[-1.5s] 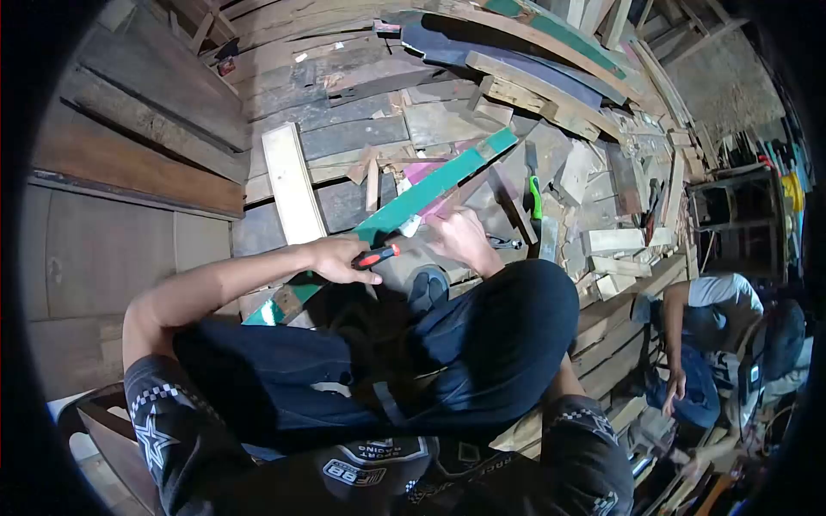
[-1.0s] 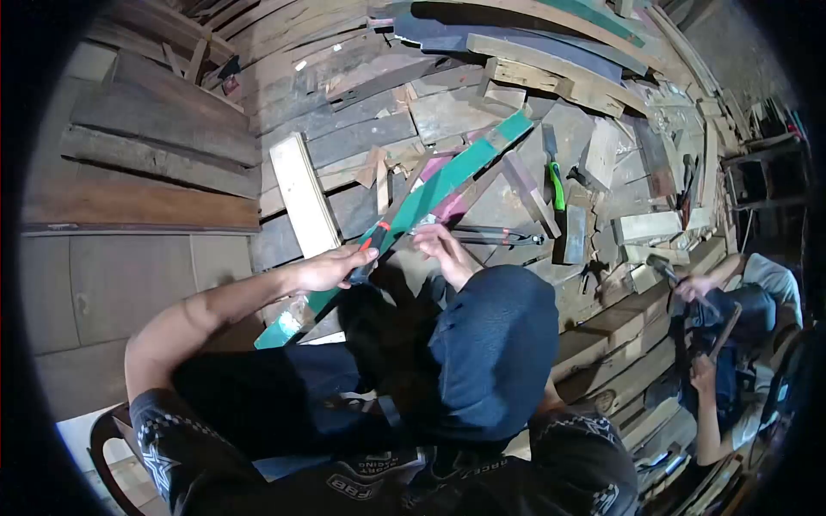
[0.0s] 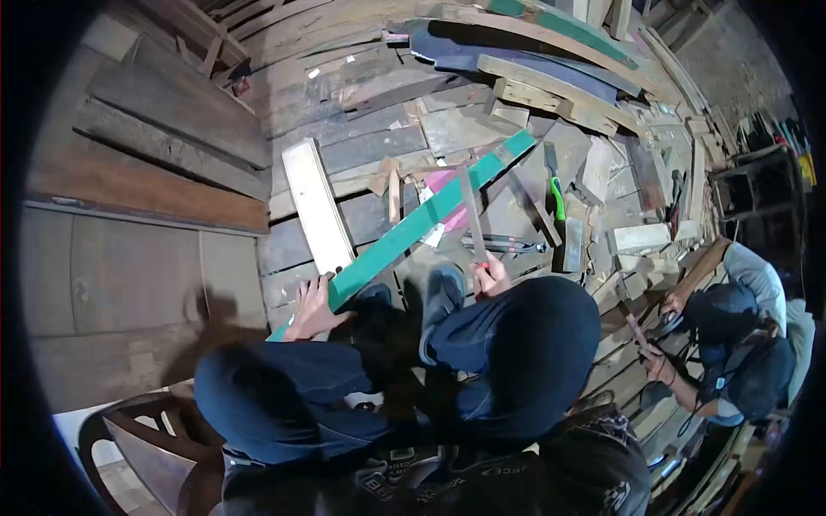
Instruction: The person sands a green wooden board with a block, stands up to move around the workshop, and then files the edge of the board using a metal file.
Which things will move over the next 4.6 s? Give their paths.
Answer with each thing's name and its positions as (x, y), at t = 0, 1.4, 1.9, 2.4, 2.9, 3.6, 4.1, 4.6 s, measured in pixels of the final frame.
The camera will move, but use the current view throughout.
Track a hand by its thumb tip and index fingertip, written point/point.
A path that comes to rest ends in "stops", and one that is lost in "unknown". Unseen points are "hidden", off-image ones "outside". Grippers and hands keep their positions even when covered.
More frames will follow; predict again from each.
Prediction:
metal file with red and black handle: (475, 228) (433, 233) (434, 234) (432, 233) (428, 233) (450, 260) (440, 258) (439, 253)
green painted wooden board: (401, 236) (393, 252) (403, 249) (406, 253) (406, 251) (404, 251) (409, 243) (402, 243)
left hand: (346, 310)/(331, 275) (344, 298)/(330, 270) (383, 274)/(359, 233) (381, 270)/(365, 245) stops
right hand: (475, 263)/(475, 259) (453, 269)/(459, 262) (451, 268)/(458, 263) (445, 266)/(458, 266) (441, 262)/(454, 260) (463, 289)/(475, 290) (457, 287)/(469, 283) (456, 283)/(468, 283)

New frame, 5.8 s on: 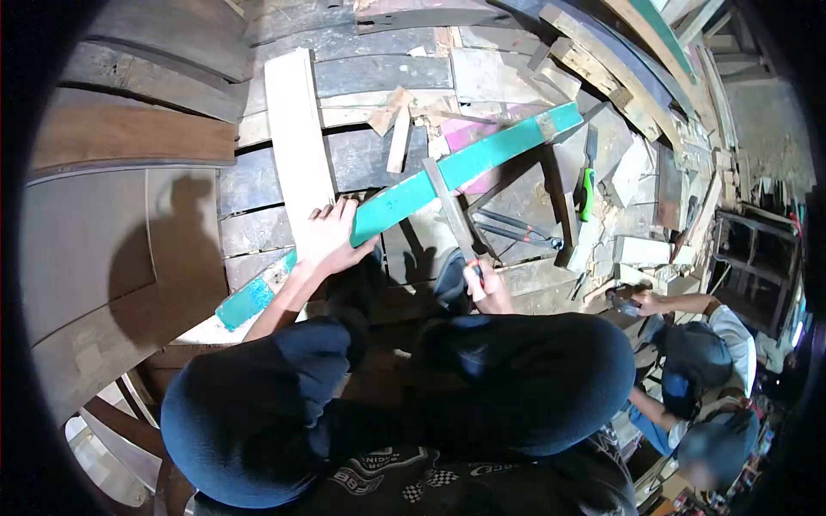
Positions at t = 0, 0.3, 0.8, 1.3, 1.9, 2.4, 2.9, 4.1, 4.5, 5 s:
metal file with red and black handle: (456, 219) (448, 211) (449, 231) (449, 232) (434, 204) (435, 205) (427, 195) (444, 217) (431, 191) (424, 183)
green painted wooden board: (398, 203) (396, 202) (397, 203) (401, 200) (400, 201) (405, 198) (406, 196) (410, 197) (404, 186) (418, 191)
left hand: (372, 238)/(353, 202) (390, 232)/(367, 186) (394, 226)/(366, 196) (390, 225)/(368, 196) (391, 227)/(370, 196) (391, 226)/(371, 195) (390, 224)/(371, 195) (387, 229)/(371, 196) (386, 216)/(371, 179) (395, 226)/(379, 198)
right hand: (469, 267)/(471, 268) (462, 257)/(473, 257) (457, 270)/(468, 267) (463, 277)/(475, 274) (449, 250)/(461, 248) (454, 253)/(465, 248) (449, 240)/(461, 238) (462, 262)/(474, 260) (458, 240)/(471, 236) (449, 231)/(459, 230)

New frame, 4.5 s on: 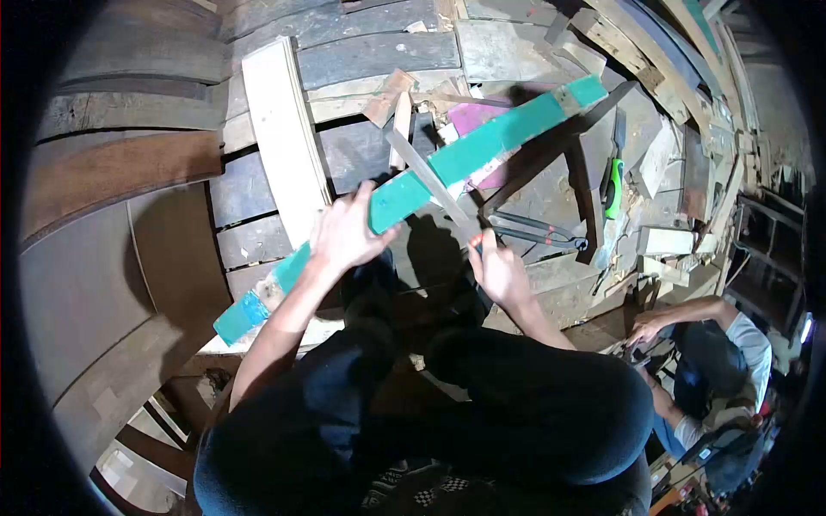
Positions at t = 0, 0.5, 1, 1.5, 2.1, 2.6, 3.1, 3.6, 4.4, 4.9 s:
metal file with red and black handle: (439, 193) (431, 187) (432, 191) (435, 197) (442, 194) (431, 184) (433, 189) (429, 189) (463, 243) (461, 237)
green painted wooden board: (407, 192) (423, 197) (422, 199) (417, 202) (421, 199) (421, 199) (418, 201) (416, 200) (414, 204) (409, 207)
left hand: (388, 229)/(368, 187) (399, 239)/(378, 208) (398, 237)/(379, 203) (397, 238)/(380, 206) (399, 234)/(383, 200) (395, 235)/(376, 203) stops
right hand: (471, 250)/(486, 243) (460, 241)/(472, 239) (461, 248)/(474, 244) (463, 251)/(476, 245) (472, 247)/(484, 242) (464, 235)/(476, 233) (463, 244)/(477, 240) (461, 238)/(471, 236) (484, 293)/(498, 285) (482, 289)/(495, 282)

